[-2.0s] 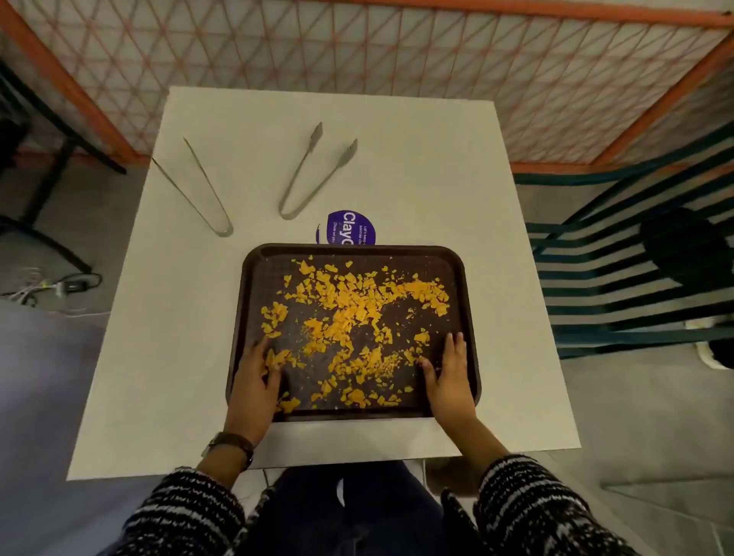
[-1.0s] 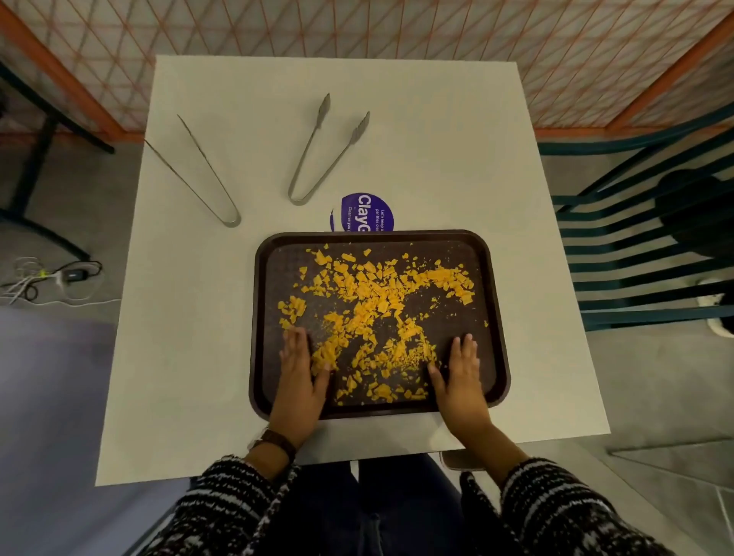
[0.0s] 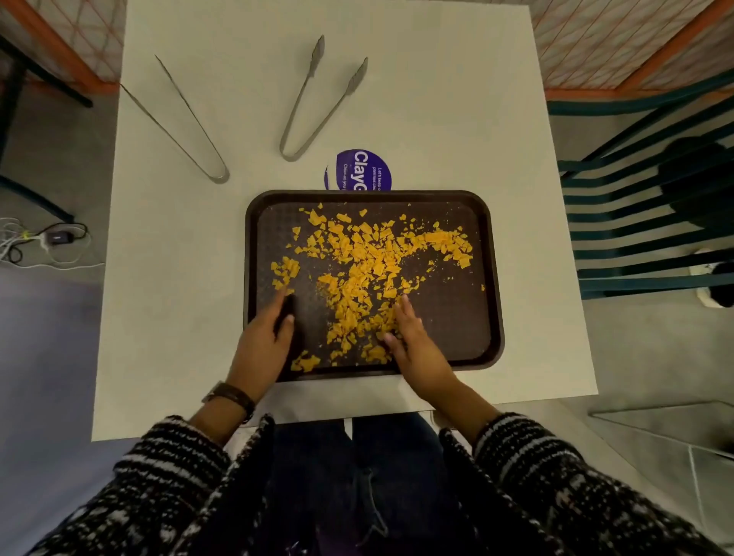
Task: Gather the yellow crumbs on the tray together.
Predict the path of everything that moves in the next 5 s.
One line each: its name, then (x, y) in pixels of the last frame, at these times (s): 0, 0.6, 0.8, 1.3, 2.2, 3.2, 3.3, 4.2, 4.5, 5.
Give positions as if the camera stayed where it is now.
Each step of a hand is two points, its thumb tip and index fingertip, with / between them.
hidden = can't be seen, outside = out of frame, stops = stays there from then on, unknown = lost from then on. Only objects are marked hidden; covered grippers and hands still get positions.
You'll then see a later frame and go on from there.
left hand: (291, 315)/(285, 281) (284, 326)/(293, 350) (298, 336)/(301, 363) (314, 315)/(330, 328) (326, 317)/(342, 310) (272, 310)/(270, 285) (279, 312)/(268, 284) (291, 307)/(260, 275) (307, 282)/(275, 252) (351, 279)/(323, 248)
right hand: (386, 334)/(394, 303) (402, 304)/(400, 351) (413, 290)/(397, 337) (394, 308)/(374, 356) (372, 307)/(353, 354) (308, 392)/(296, 357) (314, 371)/(310, 330) (364, 386)/(345, 348) (363, 378)/(350, 333) (405, 321)/(435, 294)

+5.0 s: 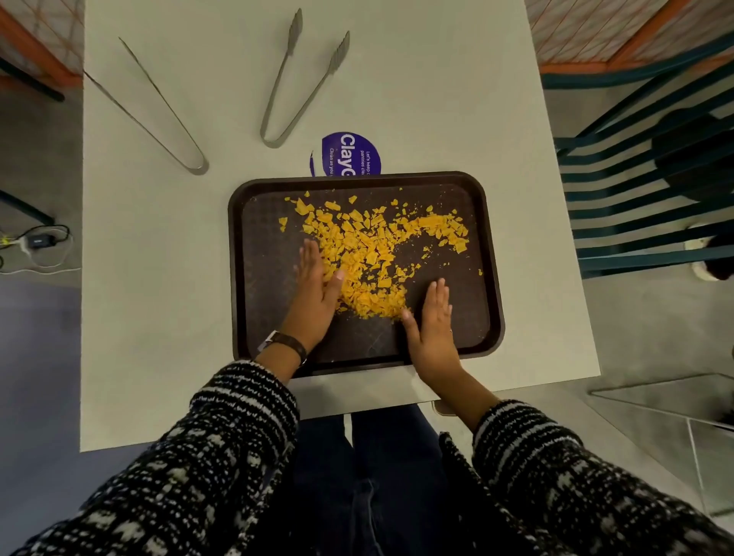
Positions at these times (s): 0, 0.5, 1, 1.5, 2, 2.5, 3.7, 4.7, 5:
yellow crumbs: (367, 252) (358, 254) (360, 253) (361, 255) (361, 256) (361, 256) (359, 261) (356, 261) (353, 261)
left hand: (342, 269)/(312, 237) (309, 272)/(280, 241) (311, 270)/(282, 241) (310, 267)/(283, 238) (313, 267)/(286, 239) (305, 268)/(277, 240) (299, 269)/(274, 242) (293, 261)/(265, 235) (296, 246)/(265, 220)
right hand: (401, 309)/(432, 280) (388, 280)/(415, 250) (378, 285)/(404, 252) (417, 256)/(445, 230) (434, 288)/(471, 268) (425, 265)/(457, 246) (401, 246)/(420, 212) (397, 219)/(401, 194) (377, 223)/(381, 192)

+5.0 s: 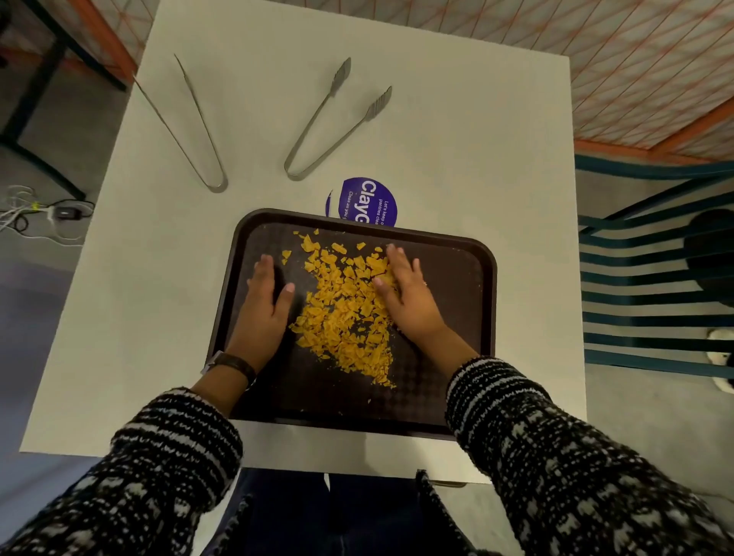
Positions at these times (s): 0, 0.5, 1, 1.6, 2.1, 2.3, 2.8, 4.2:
yellow crumbs: (346, 310) (359, 313) (356, 316) (349, 320) (358, 332) (349, 329) (349, 327) (352, 322)
left hand: (290, 284)/(267, 252) (348, 271)/(332, 237) (348, 260)/(325, 225) (290, 288)/(271, 253) (333, 322)/(315, 286) (320, 286)/(320, 275) (334, 314)/(341, 292) (219, 319)/(234, 299)
right hand: (378, 277)/(390, 246) (406, 279)/(419, 251) (387, 267)/(387, 249) (354, 264)/(349, 247) (332, 279)/(328, 268) (337, 276)/(329, 261) (366, 288)/(348, 261) (215, 404)/(249, 345)

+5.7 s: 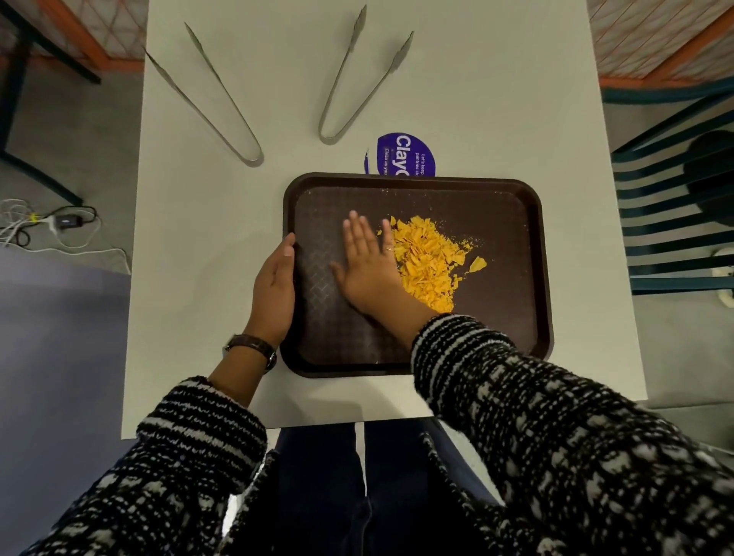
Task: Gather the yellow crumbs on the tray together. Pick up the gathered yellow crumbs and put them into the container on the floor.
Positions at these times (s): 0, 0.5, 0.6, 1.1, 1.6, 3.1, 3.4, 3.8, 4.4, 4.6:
yellow crumbs: (429, 261) (423, 273) (424, 272) (433, 282) (435, 281) (444, 268) (437, 268) (434, 269) (519, 337) (563, 403)
left hand: (287, 248)/(293, 233) (318, 244)/(321, 228) (338, 242)/(337, 224) (424, 235)/(418, 209) (408, 247)/(396, 220) (426, 262)/(437, 247) (412, 264)/(424, 248) (419, 268)/(433, 250) (529, 359)/(550, 340) (577, 428)/(591, 407)
right hand: (332, 258)/(350, 218) (439, 229)/(444, 206) (436, 236)/(440, 209) (485, 248)/(495, 226) (477, 249)/(480, 225) (463, 254)/(440, 252) (462, 250)/(434, 253) (468, 259)/(441, 254) (583, 347)/(561, 340) (628, 415)/(603, 407)

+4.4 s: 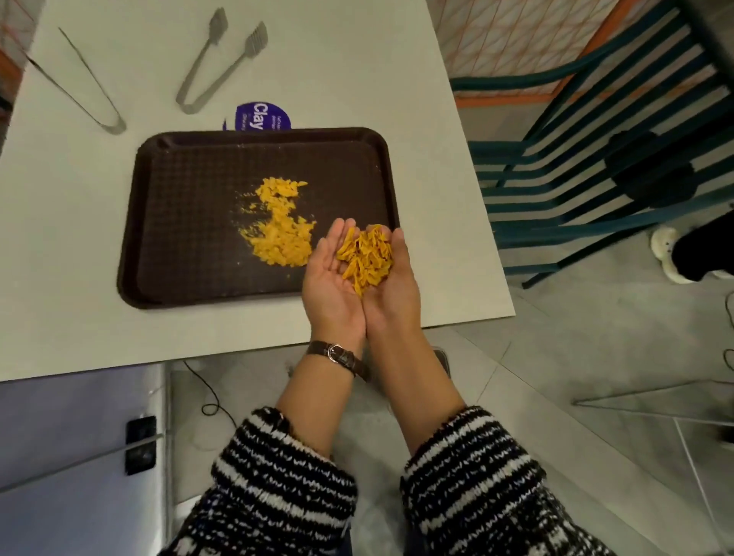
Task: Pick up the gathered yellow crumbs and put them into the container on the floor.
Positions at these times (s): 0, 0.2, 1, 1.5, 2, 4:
yellow crumbs: (365, 257) (416, 318) (425, 384) (285, 230) (285, 230) (302, 233)
left hand: (326, 241)/(345, 221) (397, 316)/(413, 296) (403, 366)/(423, 367) (435, 376)/(441, 370) (295, 270)/(320, 249) (259, 219)/(284, 206)
right hand: (389, 233)/(370, 231) (454, 303)/(432, 301) (442, 375)/(429, 376) (460, 373)/(451, 368) (408, 258)/(379, 253) unknown

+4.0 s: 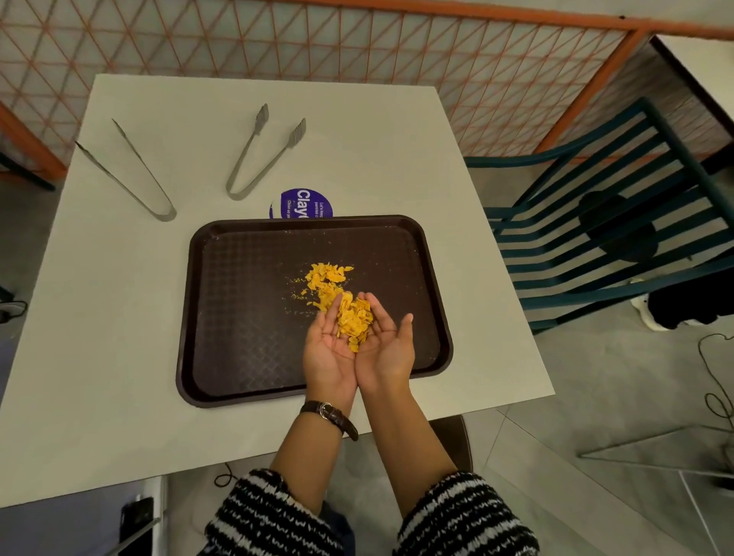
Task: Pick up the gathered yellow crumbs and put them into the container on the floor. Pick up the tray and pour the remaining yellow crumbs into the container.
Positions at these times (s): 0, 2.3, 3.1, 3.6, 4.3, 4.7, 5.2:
dark brown plastic tray: (312, 306) (312, 306) (312, 306) (336, 324) outside outside (390, 512)
yellow crumbs: (352, 318) (332, 311) (332, 311) (348, 329) outside outside (415, 508)
left hand: (323, 313)/(345, 299) (465, 424)/(466, 417) (221, 380)/(218, 358) (207, 358)/(211, 366) outside outside outside

